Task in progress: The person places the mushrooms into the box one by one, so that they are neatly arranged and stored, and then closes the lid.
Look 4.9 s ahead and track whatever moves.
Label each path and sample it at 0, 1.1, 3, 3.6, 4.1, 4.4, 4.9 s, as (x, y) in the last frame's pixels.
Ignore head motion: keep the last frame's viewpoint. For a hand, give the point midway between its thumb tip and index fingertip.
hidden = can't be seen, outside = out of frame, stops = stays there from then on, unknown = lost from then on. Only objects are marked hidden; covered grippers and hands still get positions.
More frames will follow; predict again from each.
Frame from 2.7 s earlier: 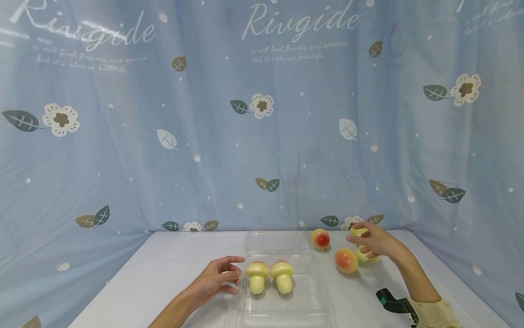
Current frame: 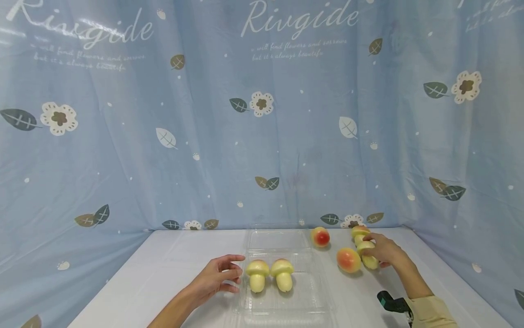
yellow toy mushroom with reddish cap: (368, 255) (366, 245) (348, 242) (334, 246) (322, 251) (317, 257) (310, 263)
right hand: (366, 249) (364, 238) (341, 238) (326, 243) (314, 247) (308, 254) (301, 260)

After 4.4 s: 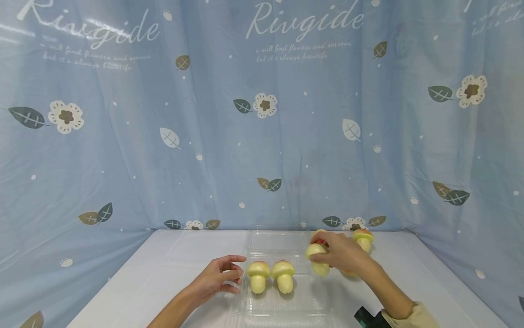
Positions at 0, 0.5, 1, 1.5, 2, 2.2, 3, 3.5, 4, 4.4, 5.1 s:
yellow toy mushroom with reddish cap: (318, 259) (311, 264) (309, 268) (306, 270) (305, 270) (305, 270) (303, 277) stops
right hand: (310, 256) (303, 262) (300, 266) (297, 268) (297, 267) (296, 266) (299, 267) (302, 269) (304, 266) (305, 261) (321, 250)

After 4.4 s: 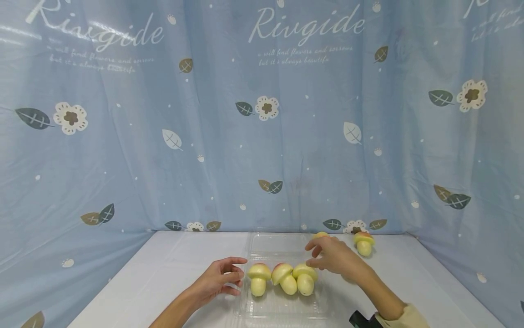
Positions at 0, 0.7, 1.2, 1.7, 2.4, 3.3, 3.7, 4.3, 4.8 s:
right hand: (306, 263) (322, 252) (331, 252) (336, 254) (346, 261) (354, 263) stops

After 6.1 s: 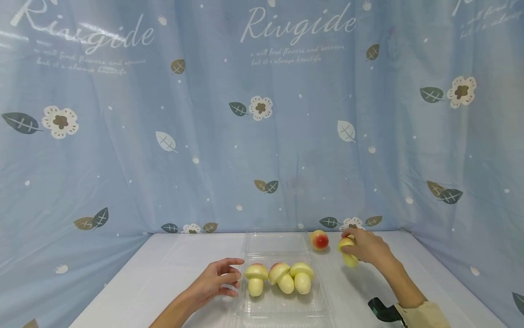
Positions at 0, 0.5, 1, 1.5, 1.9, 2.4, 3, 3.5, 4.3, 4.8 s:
yellow toy mushroom with reddish cap: (348, 251) (335, 247) (326, 250) (313, 252) (303, 254) (293, 258) (278, 271) (264, 286) (254, 295) (253, 296)
right hand: (342, 247) (328, 243) (319, 246) (305, 247) (294, 250) (283, 255) (268, 269) (255, 283) (243, 292) (245, 296)

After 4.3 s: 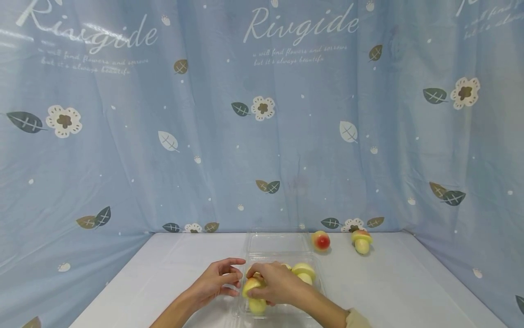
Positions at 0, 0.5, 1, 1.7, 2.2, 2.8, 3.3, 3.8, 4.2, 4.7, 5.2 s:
right hand: (245, 292) (246, 296) (249, 297) (251, 302) (254, 301) (268, 281) (290, 258) (316, 241) (328, 235) (344, 233) (352, 234)

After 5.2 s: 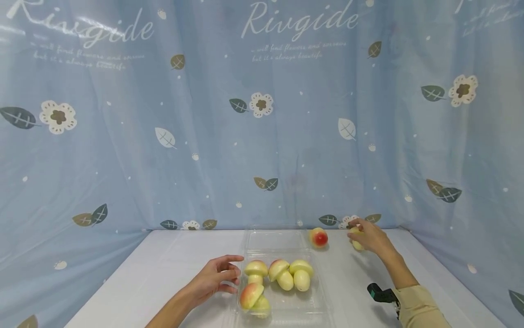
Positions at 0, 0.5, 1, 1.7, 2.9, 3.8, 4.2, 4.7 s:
yellow toy mushroom with reddish cap: (357, 239) (357, 237) (358, 236) (360, 239) (362, 240) (354, 236) (348, 236) (339, 237)
right hand: (350, 231) (355, 233) (356, 233) (357, 236) (359, 236) (350, 231) (342, 231) (333, 233)

